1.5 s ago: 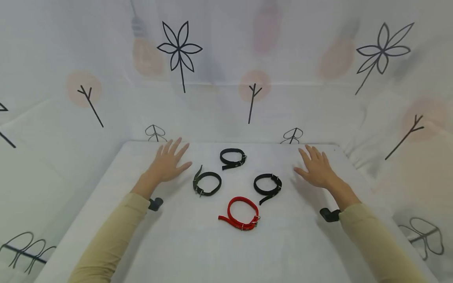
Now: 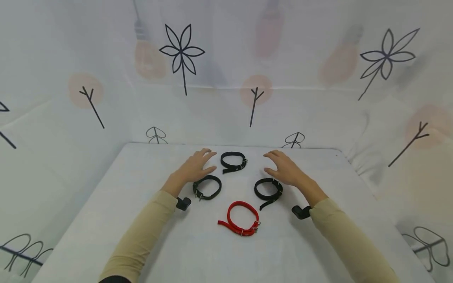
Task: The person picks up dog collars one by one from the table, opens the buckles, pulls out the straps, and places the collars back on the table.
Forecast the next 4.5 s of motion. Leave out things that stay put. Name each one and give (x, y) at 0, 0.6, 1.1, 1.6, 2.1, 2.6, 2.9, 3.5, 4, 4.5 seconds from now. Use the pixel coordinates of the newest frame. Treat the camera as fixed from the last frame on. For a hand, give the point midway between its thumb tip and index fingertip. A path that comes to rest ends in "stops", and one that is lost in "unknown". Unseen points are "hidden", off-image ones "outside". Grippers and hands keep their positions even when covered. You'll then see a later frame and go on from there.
left hand: (222, 161) (229, 163) (236, 166) (236, 167) (236, 167) (234, 162) (233, 159) (233, 158) (233, 160) (239, 159)
right hand: (271, 163) (258, 164) (252, 165) (250, 166) (250, 166) (248, 162) (248, 160) stops

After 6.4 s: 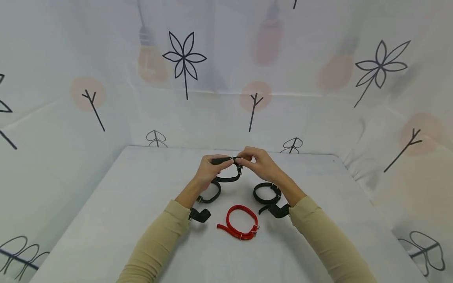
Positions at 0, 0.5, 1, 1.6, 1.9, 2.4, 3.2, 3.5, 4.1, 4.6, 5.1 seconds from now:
right hand: (243, 161) (246, 159) (245, 159) (246, 158) (247, 158) (249, 156) (255, 150) (255, 149) (255, 147) (251, 150) (249, 154)

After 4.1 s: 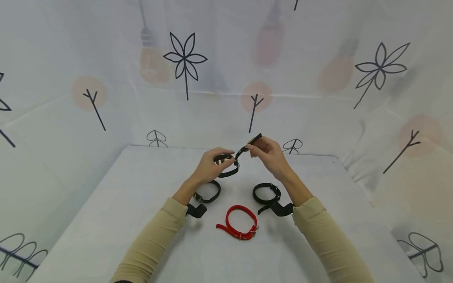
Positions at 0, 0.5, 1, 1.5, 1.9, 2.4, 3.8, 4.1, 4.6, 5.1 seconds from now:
left hand: (241, 157) (244, 162) (242, 163) (243, 168) (243, 169) (241, 168) (243, 168) (240, 164) (236, 156) (235, 156)
right hand: (255, 147) (251, 150) (249, 154) (246, 156) (245, 157) (247, 156) (241, 153) (241, 153) (241, 164) (242, 164)

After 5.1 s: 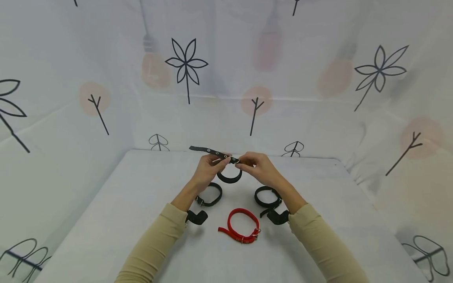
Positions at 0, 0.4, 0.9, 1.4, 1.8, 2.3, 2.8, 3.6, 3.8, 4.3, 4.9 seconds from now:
black dog collar: (227, 166) (227, 168) (227, 166) (228, 167) (230, 169) (230, 174) (230, 174) (231, 174) (231, 175) (231, 182) (237, 168)
left hand: (236, 158) (238, 160) (232, 156) (231, 157) (232, 157) (236, 163) (236, 163) (233, 161) (231, 160) (221, 155) (198, 152)
right hand: (243, 166) (243, 166) (245, 166) (244, 165) (242, 165) (240, 167) (243, 168) (246, 167) (247, 167) (259, 160) (283, 152)

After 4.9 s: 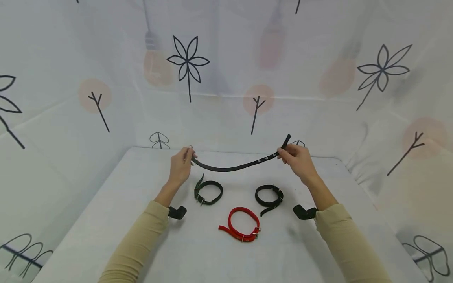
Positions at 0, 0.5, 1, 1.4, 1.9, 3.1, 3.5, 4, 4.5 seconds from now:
black dog collar: (239, 167) (244, 160) (244, 157) (244, 157) stops
left hand: (199, 151) (198, 153) (201, 152) (203, 150) (205, 151) (207, 153) (219, 161) (238, 172) (256, 184)
right hand: (285, 152) (292, 152) (292, 151) (289, 151) (287, 155) (295, 164) (296, 167) (293, 178) (290, 191)

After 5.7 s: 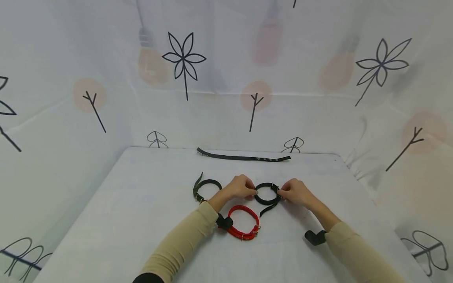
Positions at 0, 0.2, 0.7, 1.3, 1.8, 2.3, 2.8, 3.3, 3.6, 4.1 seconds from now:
black dog collar: (268, 195) (267, 193) (262, 181) (260, 180) (262, 182) (259, 175) (256, 170) (253, 163) (250, 165) (249, 167)
left hand: (263, 193) (263, 191) (260, 182) (258, 183) (264, 190) (264, 191) (260, 184) (248, 168) stops
right hand: (286, 195) (285, 193) (280, 182) (277, 177) (273, 174) (271, 168) (269, 166) (270, 162) (268, 165) (267, 164)

